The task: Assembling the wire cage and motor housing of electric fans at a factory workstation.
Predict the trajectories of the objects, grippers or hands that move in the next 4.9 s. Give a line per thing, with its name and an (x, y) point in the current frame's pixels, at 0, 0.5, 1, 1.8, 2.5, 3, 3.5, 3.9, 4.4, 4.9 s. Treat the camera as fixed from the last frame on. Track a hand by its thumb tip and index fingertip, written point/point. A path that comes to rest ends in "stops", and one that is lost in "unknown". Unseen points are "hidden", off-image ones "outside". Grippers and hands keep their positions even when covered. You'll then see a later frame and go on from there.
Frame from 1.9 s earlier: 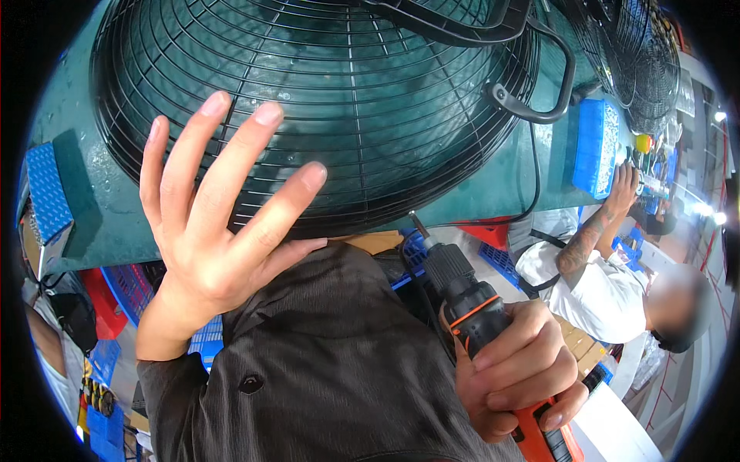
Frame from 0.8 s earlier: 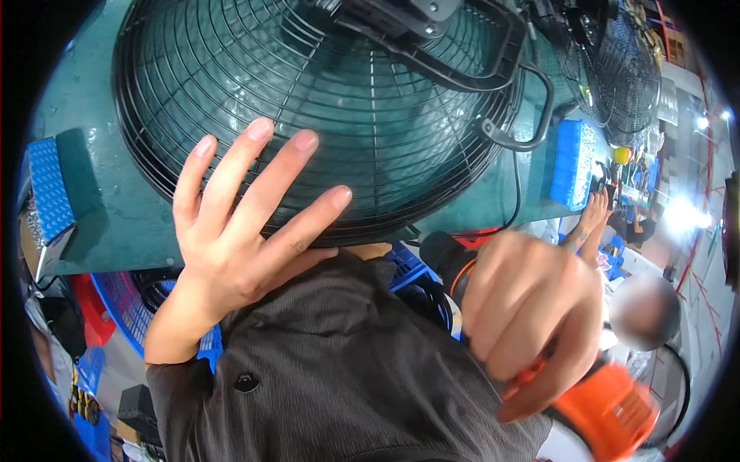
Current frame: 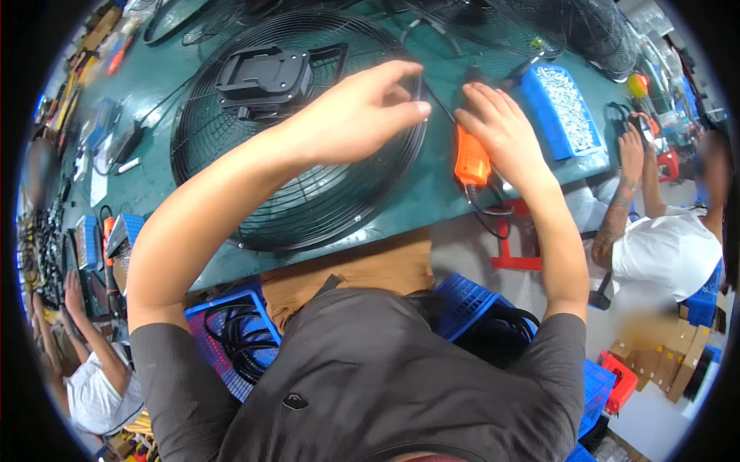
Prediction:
black wire fan cage with motor housing: (295, 125) (232, 141) (130, 129) hidden (75, 180) stops
orange and black electric screwdriver: (472, 136) (479, 140) (479, 141) (483, 142) (471, 139) (474, 139) (502, 129) (504, 139) (497, 137) (488, 135)
left hand: (422, 111)/(418, 75) outside unknown
right hand: (480, 129)/(466, 109) (496, 132)/(479, 101) (498, 132)/(481, 100) (493, 130)/(489, 101) (466, 113)/(468, 95) (477, 118)/(482, 99) (501, 112)/(509, 96) (497, 109)/(499, 95) (415, 119)/(433, 73) (258, 241)/(237, 199)

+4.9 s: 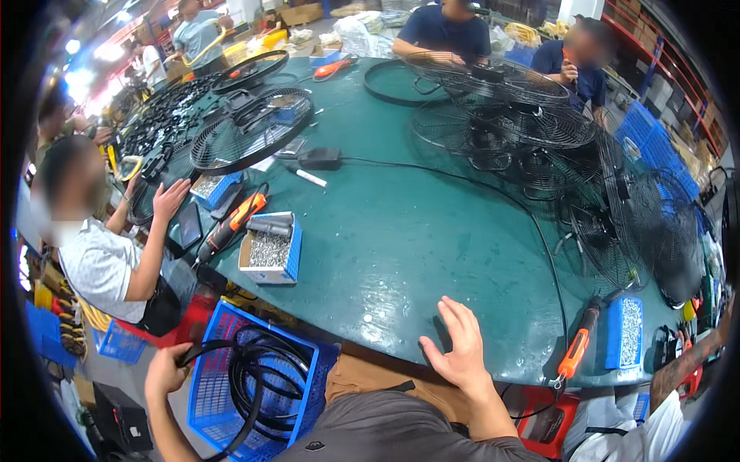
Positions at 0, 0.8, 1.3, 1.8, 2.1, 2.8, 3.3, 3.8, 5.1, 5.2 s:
black plastic rim ring: (225, 398) (435, 258) (437, 290) (447, 271) (446, 271) (441, 263) (434, 292) (431, 300) (446, 242) (451, 238)
left hand: (190, 371)/(189, 352) (299, 231)/(310, 214) (331, 233)/(347, 232) (317, 233)/(340, 228) (317, 236)/(341, 230) (299, 248)/(334, 239) (317, 249)/(347, 247) (326, 252)/(344, 242) (367, 345)/(332, 250) (366, 352)/(330, 257)
right hand: (425, 338)/(441, 305) (542, 355)/(523, 317) (541, 332)/(528, 315) (537, 339)/(531, 318) (533, 344)/(530, 327) (533, 353)/(533, 336) (541, 349)/(538, 334) (544, 351)/(526, 326) (484, 374)/(482, 345) (486, 373)/(485, 343)

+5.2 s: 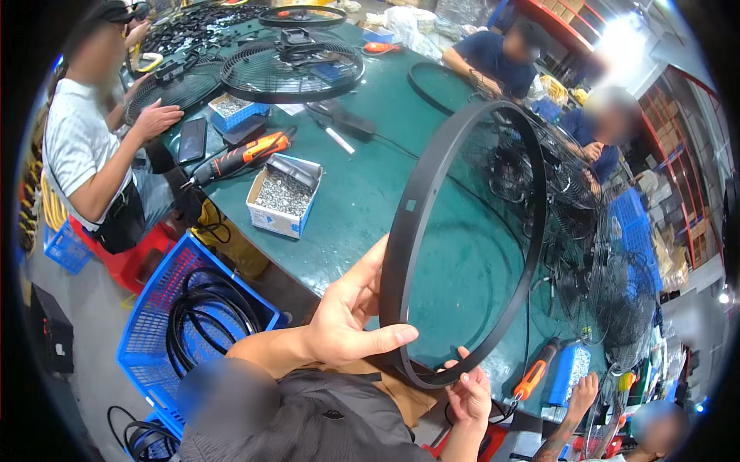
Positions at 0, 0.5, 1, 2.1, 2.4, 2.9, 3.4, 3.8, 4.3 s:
black plastic rim ring: (465, 245) (444, 281) stops
black wire fan cage with motor housing: hidden (528, 128) (528, 128) (534, 129) (510, 74) (499, 187) (539, 235) (581, 250) (494, 249)
left hand: (410, 327)/(392, 222) (355, 277)/(357, 248) (392, 210)/(410, 170) (550, 122)/(552, 103) (555, 59)/(539, 39) (405, 216)/(344, 155) (319, 319)/(442, 2) outside/(476, 373) (321, 416)/(412, 265)
right hand: (464, 375)/(464, 349) (464, 377)/(472, 369) (488, 362)/(507, 357) (492, 361)/(511, 350) (497, 360)/(519, 353) (516, 329)/(545, 351) (507, 358)/(588, 341) (591, 309)/(605, 277) (519, 361)/(596, 291)

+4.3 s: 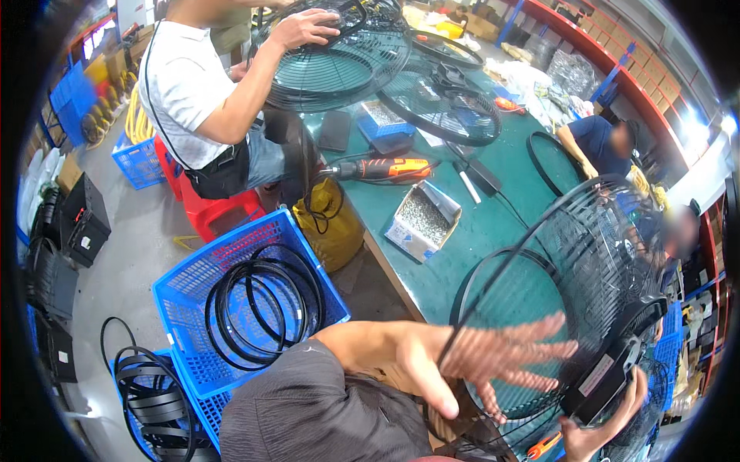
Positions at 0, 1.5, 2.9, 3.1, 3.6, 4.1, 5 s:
black plastic rim ring: (509, 333) (509, 333) (507, 336) (499, 332) (472, 326) (491, 330) (474, 320)
black wire fan cage with motor housing: (567, 323) (516, 335) (510, 338) (501, 333) (477, 319) (500, 325) (483, 314)
left hand: (454, 416)/(553, 317) (459, 304)/(467, 276) (489, 304)/(484, 265) (478, 282)/(478, 246) (469, 259)/(470, 234) (468, 238)/(468, 217) (406, 189)/(406, 186)
right hand: (574, 406)/(636, 369) (548, 355)/(561, 305) (572, 400)/(567, 392) (552, 410)/(554, 398) (527, 414)/(556, 404) (491, 418)/(541, 401) (502, 416)/(536, 404)

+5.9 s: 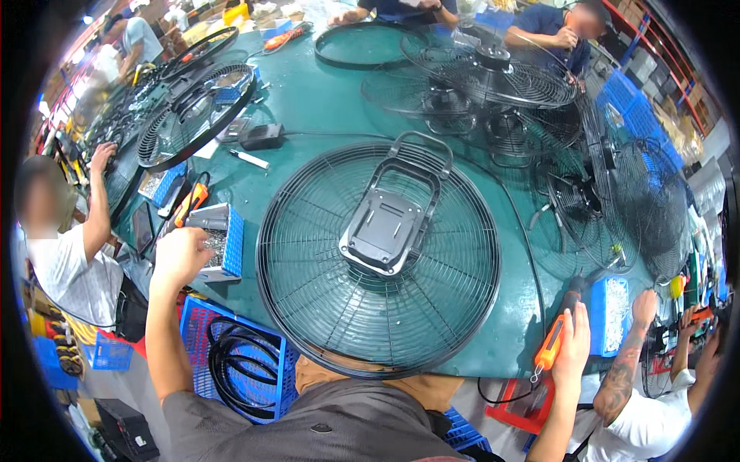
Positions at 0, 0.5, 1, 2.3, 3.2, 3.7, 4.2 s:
orange and black electric screwdriver: (557, 329) (568, 335) (568, 348) (558, 409) (572, 389) (588, 315) (564, 287)
black plastic rim ring: (378, 262) (378, 262) (378, 262) (378, 262) (378, 262) (380, 273) (377, 282)
black wire fan cage with motor housing: (379, 254) (379, 254) (379, 254) (379, 254) (379, 254) (377, 272) (374, 281)
small silver screw: hidden hidden hidden (427, 364) (475, 354) (528, 298) hidden
left hand: (206, 247)/(201, 237) (213, 255)/(212, 249) (213, 256)/(212, 247) (418, 367)/(431, 357) (468, 354)/(484, 348) (500, 290)/(509, 290) (492, 286)/(492, 289)
right hand: (563, 332)/(567, 311) (566, 330)/(583, 307) (553, 361)/(591, 314) (615, 433)/(637, 380) (617, 414)/(633, 375) (628, 322)/(628, 279) (579, 278)/(578, 239)

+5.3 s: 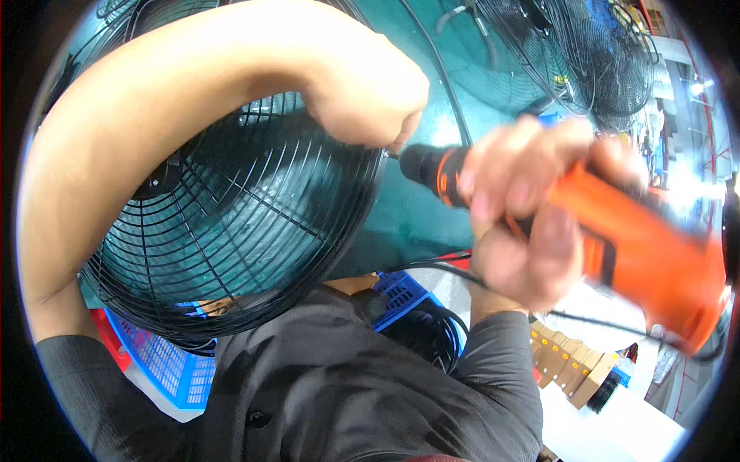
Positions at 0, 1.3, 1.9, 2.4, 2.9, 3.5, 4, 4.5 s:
orange and black electric screwdriver: (561, 219) (552, 139) (576, 145) (577, 175) (600, 103) (582, 213) (489, 224) (475, 222)
black plastic rim ring: (231, 173) (237, 172) (236, 170) (223, 166) (229, 154) (307, 186) (237, 153) (223, 167)
black wire fan cage with motor housing: (220, 173) (226, 171) (224, 169) (214, 169) (218, 160) (288, 195) (223, 148) (210, 153)
left hand: (378, 136)/(380, 144) (389, 128)/(410, 123) (385, 130)/(389, 131) (381, 124)/(373, 119) (352, 117)/(376, 123) (371, 119)/(430, 85) (242, 331)/(205, 286) (240, 320)/(190, 276)
right hand: (576, 250)/(636, 128) (552, 136)/(567, 9) (520, 131)/(554, 23) (438, 253)/(456, 116) (509, 191)/(513, 88) (589, 202)/(598, 138) (518, 216)/(518, 183) (517, 214)/(516, 183)

